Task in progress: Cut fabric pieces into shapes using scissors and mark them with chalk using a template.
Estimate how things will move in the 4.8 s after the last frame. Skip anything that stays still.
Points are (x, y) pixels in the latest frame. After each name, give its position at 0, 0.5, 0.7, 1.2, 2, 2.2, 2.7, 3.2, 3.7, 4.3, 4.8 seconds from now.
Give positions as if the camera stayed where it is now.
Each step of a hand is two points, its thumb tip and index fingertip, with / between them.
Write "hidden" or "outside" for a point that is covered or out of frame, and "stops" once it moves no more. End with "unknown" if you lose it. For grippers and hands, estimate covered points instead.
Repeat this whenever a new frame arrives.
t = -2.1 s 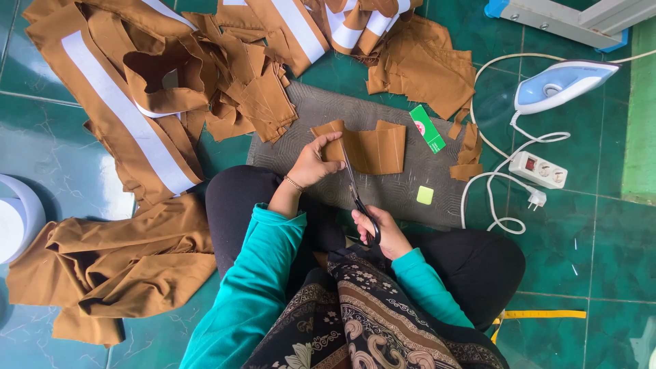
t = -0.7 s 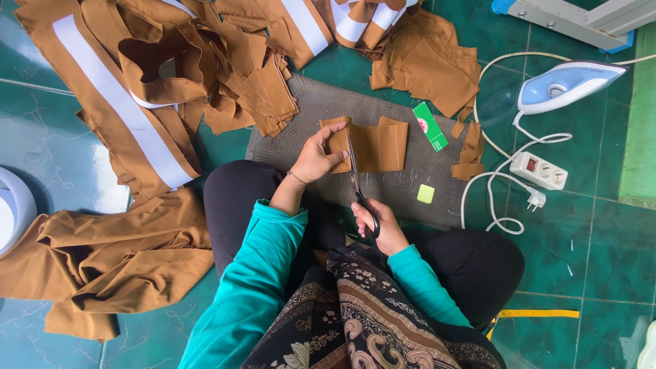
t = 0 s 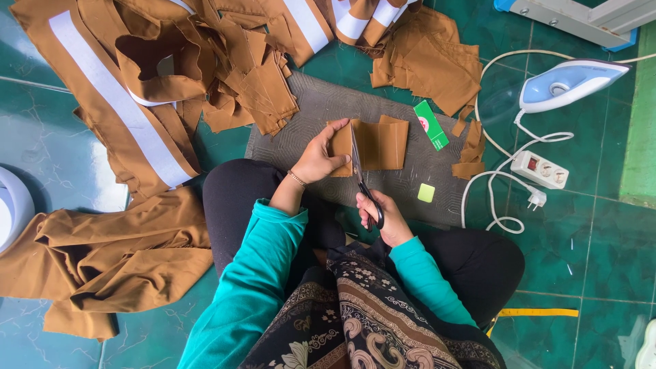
black-handled scissors: (361, 180) (362, 178) (363, 178) (366, 175) (365, 190) (359, 194) (354, 205) (355, 196) (354, 192) stops
chalk-lined brown fabric strip: (370, 146) (371, 145) (371, 145) (373, 145) (357, 141) (359, 140) (361, 139) (364, 140) stops
small brown fabric rectangle: hidden hidden hidden (342, 149) (273, 103) stops
left hand: (349, 159)/(349, 120) (349, 161)/(349, 121) (349, 161)/(350, 120) (349, 161)/(351, 120) (323, 156)/(304, 127) (321, 154)/(307, 136) (324, 142)/(310, 132) (331, 146)/(334, 141) (338, 154)/(337, 141) (343, 161)/(342, 141) (346, 161)/(347, 135)
right hand: (356, 193)/(357, 206) (357, 189)/(359, 202) (356, 188)/(358, 201) (360, 184)/(362, 198) (359, 201)/(359, 213) (356, 203)/(353, 216) (355, 208)/(351, 227) (355, 199)/(349, 216) (352, 196)/(348, 211) stops

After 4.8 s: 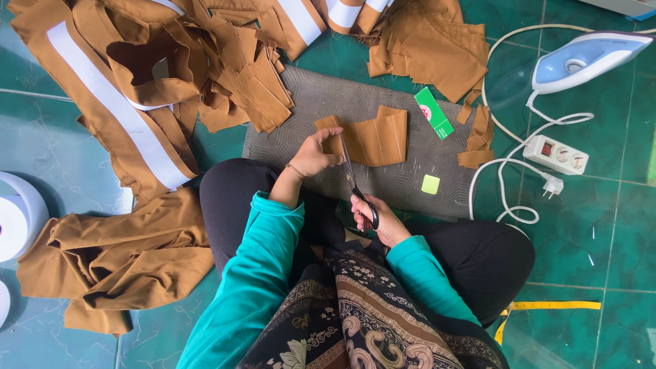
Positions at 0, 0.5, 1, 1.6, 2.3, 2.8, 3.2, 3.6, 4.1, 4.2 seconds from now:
black-handled scissors: (355, 188) (354, 184) (353, 181) (349, 181) (352, 177) (352, 173) (359, 189) (357, 203) (356, 201) (355, 194)
small brown fabric rectangle: hidden hidden hidden hidden (333, 147) (329, 146) (279, 114) stops
left hand: (344, 161)/(345, 133) (347, 163)/(346, 128) (345, 166)/(342, 122) (337, 141)/(338, 118) (340, 145)/(338, 115) (335, 144)/(334, 114) (330, 150)/(311, 140) (333, 145)/(321, 133) (340, 155)/(338, 141) (346, 159)/(343, 144)
right hand: (352, 196)/(351, 210) (352, 193)/(352, 206) (350, 190)/(352, 204) (345, 194)/(348, 207) (345, 188)/(349, 200) (345, 181)/(349, 194) (354, 198)/(355, 212) (352, 208)/(354, 222) (352, 206)/(350, 221) (352, 201)/(350, 215)

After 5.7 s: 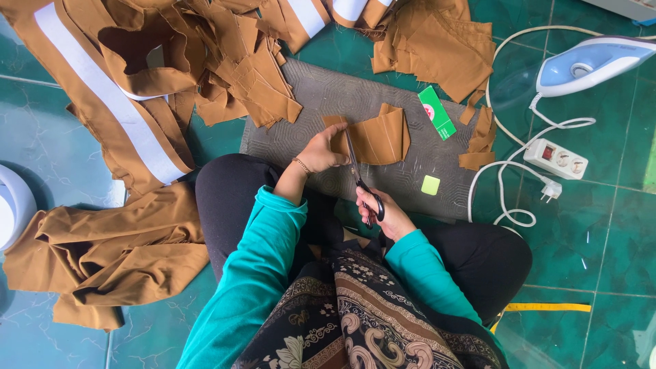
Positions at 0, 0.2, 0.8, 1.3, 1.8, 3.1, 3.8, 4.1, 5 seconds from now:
black-handled scissors: (359, 180) (358, 180) (353, 178) (354, 177) (355, 174) (362, 201) (364, 204) (359, 206) (359, 188)
small brown fabric rectangle: hidden hidden hidden hidden (337, 145) (282, 96) stops
left hand: (354, 164)/(351, 127) (353, 163)/(350, 125) (343, 141)/(343, 120) (345, 143)/(342, 117) (344, 146)/(343, 116) (341, 152)/(327, 141) (343, 150)/(331, 126) (342, 146)/(343, 123) (348, 159)/(344, 138)
right hand: (357, 187)/(357, 202) (355, 188)/(357, 202) (351, 187)/(351, 200) (349, 187)/(351, 200) (349, 180)/(351, 195) (359, 206)/(355, 221) (361, 206)/(355, 222) (359, 209)/(352, 226) (360, 194)/(356, 210)

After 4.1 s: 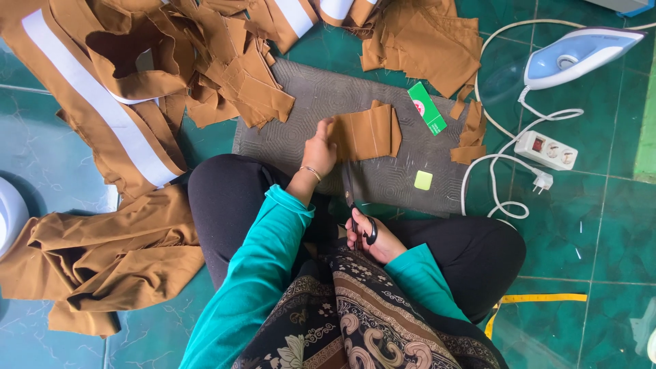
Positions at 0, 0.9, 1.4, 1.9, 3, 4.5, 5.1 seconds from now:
black-handled scissors: (352, 205) (351, 186) (351, 186) (351, 184) (348, 180) (355, 191) (351, 208)
small brown fabric rectangle: hidden hidden hidden hidden (327, 150) (267, 107) (267, 107)
left hand: (333, 146)/(333, 123) (339, 159)/(335, 138) (341, 161)/(336, 137) (340, 162)/(335, 136) (334, 148)/(329, 125) (312, 134)/(288, 110) (321, 133)/(303, 121)
right hand: (352, 207)/(345, 225) (351, 192)/(349, 209) (351, 191)/(350, 208) (349, 189)/(350, 204) (345, 185)/(346, 200) (351, 196)/(350, 211) (348, 212)/(347, 228)

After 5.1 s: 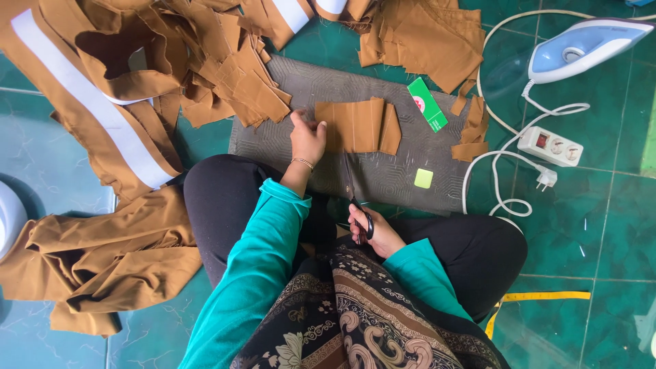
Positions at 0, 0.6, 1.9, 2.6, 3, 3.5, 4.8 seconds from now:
black-handled scissors: (353, 200) (350, 191) (350, 185) (348, 177) (348, 178) (346, 175) (343, 167)
left hand: (324, 125)/(305, 113) (340, 151)/(337, 137) (338, 156)/(335, 130) (340, 158)/(333, 125) (337, 157)/(330, 124) (331, 143)/(325, 123) (330, 146)/(324, 121)
right hand: (350, 204)/(349, 220) (349, 194)/(346, 210) (347, 191)/(349, 206) (346, 181)/(348, 198) (343, 184)/(348, 198) (342, 182)/(346, 196) (338, 172)/(341, 185)

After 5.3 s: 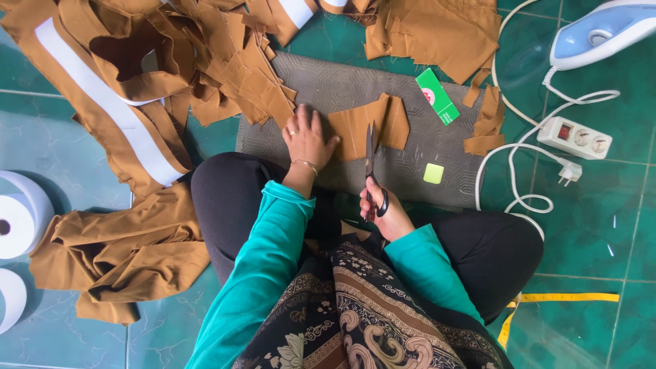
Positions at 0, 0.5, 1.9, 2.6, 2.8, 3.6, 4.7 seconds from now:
black-handled scissors: (369, 176) (366, 194) (353, 191) (353, 189) (351, 185) (351, 184) (350, 177)
left hand: (336, 141)/(316, 113) (346, 145)/(340, 139) (335, 156)/(327, 134) (337, 155)/(328, 128) (338, 156)/(329, 128) (335, 150)/(331, 124) (335, 154)/(320, 115)
right hand: (367, 178)/(361, 194) (361, 200)/(359, 215) (352, 200)/(352, 214) (351, 198)/(352, 212) (351, 195)/(352, 207) (347, 194)/(350, 207) (346, 186)/(351, 199)

